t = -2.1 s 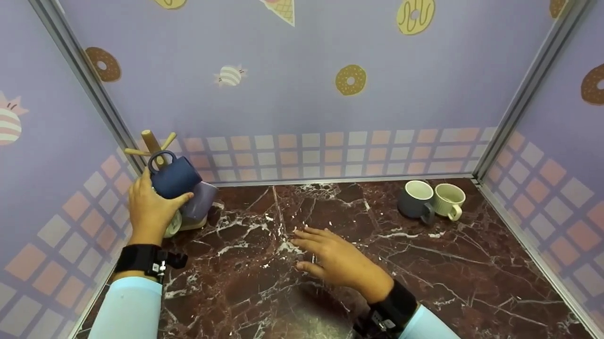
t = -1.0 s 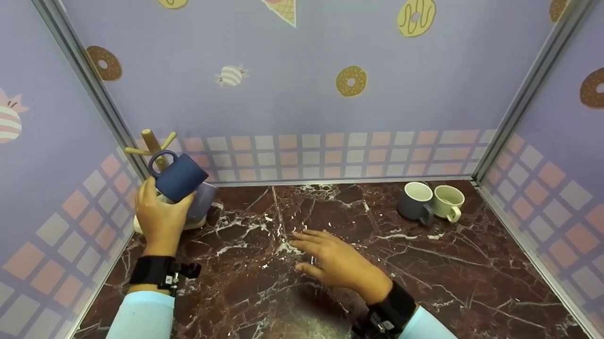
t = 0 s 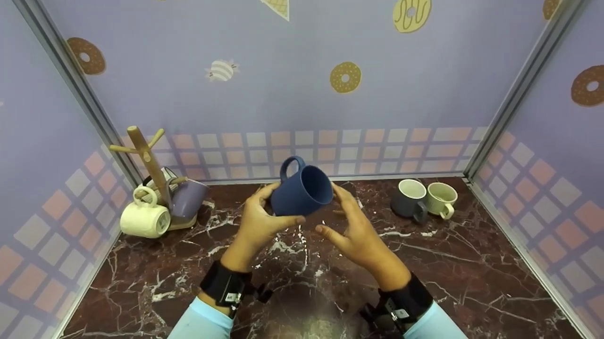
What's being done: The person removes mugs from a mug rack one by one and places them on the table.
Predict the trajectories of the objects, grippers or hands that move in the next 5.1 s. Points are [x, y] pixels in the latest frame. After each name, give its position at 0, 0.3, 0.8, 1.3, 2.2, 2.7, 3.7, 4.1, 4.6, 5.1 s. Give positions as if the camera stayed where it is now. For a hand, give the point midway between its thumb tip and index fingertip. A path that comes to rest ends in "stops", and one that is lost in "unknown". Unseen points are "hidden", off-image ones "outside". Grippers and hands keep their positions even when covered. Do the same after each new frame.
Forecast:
navy blue mug: [302, 191] [313, 204] [312, 209] [321, 208] [303, 209] [298, 208] [292, 229] [295, 223] [313, 202] [343, 192]
left hand: [293, 197] [303, 208] [306, 217] [313, 213] [302, 207] [300, 209] [292, 228] [292, 222] [297, 203] [329, 228]
right hand: [318, 202] [313, 211] [313, 212] [320, 209] [317, 205] [337, 197] [316, 222] [319, 220] [334, 206] [359, 196]

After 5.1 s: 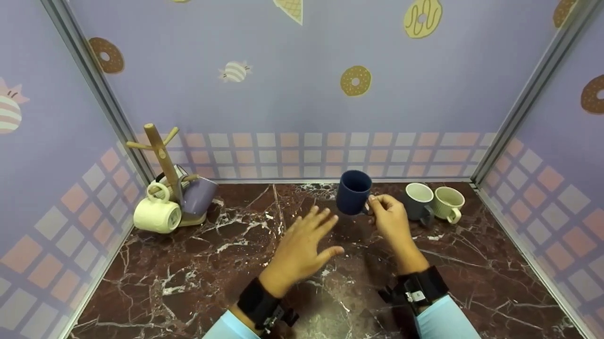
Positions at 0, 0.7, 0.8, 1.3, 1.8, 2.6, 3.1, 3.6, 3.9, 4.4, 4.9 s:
navy blue mug: [353, 192] [381, 197] [383, 198] [387, 201] stops
left hand: [337, 228] [356, 254] [358, 257] [357, 262] [355, 260] [353, 263] [344, 251] [314, 219] [291, 205] [252, 187] [208, 175]
right hand: [366, 198] [391, 202] [392, 203] [392, 207] [391, 208] [393, 208] [403, 196] [376, 189] [345, 195] [318, 205] [299, 227]

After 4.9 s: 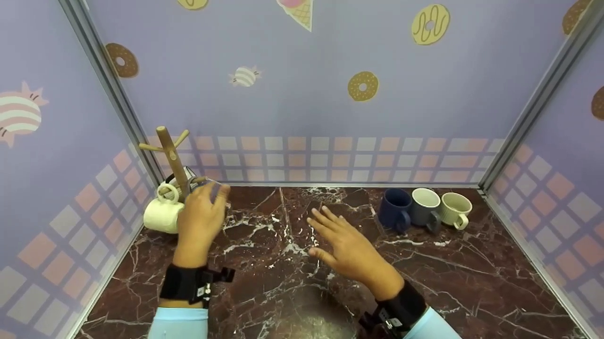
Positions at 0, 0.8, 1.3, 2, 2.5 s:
purple mug with white interior: [212, 189] [212, 189] [209, 197] [210, 202] [201, 210]
white mug with black rim: [189, 176] [189, 176] [190, 175] [196, 177] [205, 183]
cream speckled mug: [162, 215] [162, 215] [177, 217] [175, 218] [167, 213]
left hand: [217, 177] [159, 131] [168, 130] [171, 132] [166, 133]
right hand: [305, 230] [296, 241] [297, 241] unknown

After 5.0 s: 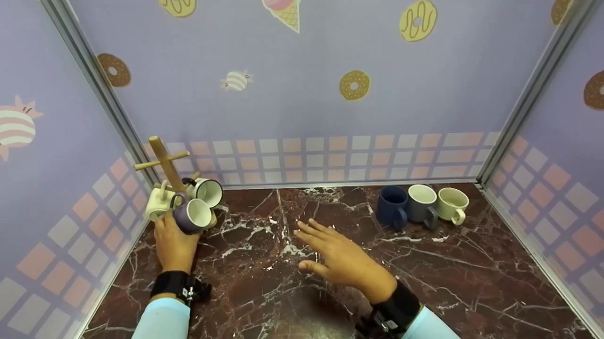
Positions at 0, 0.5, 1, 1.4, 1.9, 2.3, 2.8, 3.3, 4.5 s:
purple mug with white interior: [192, 216] [193, 215] [198, 218] [220, 207] [277, 200] [295, 213] [308, 239] [308, 241] [307, 220]
left hand: [183, 217] [185, 217] [190, 221] [216, 211] [276, 201] [295, 216] [304, 242] [302, 241] [299, 213]

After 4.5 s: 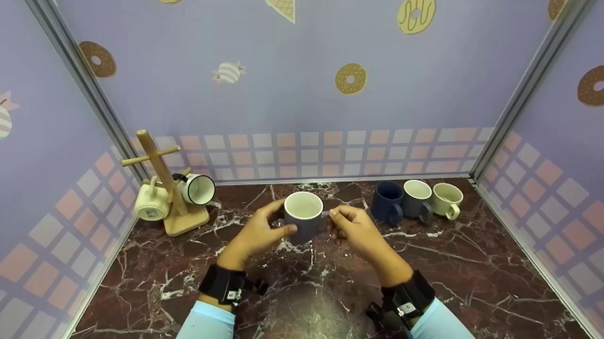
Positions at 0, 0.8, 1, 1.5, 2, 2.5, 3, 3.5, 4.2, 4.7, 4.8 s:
purple mug with white interior: [303, 217] [344, 199] [352, 200] [357, 199] stops
left hand: [295, 209] [318, 222] [324, 231] [333, 242] [333, 245] [332, 245] [319, 233] [292, 213] [243, 197] [219, 188] [214, 183]
right hand: [326, 215] [353, 204] [357, 205] [362, 205] [358, 205] [358, 204] [366, 201] [352, 193] [307, 223] [300, 231] [300, 232]

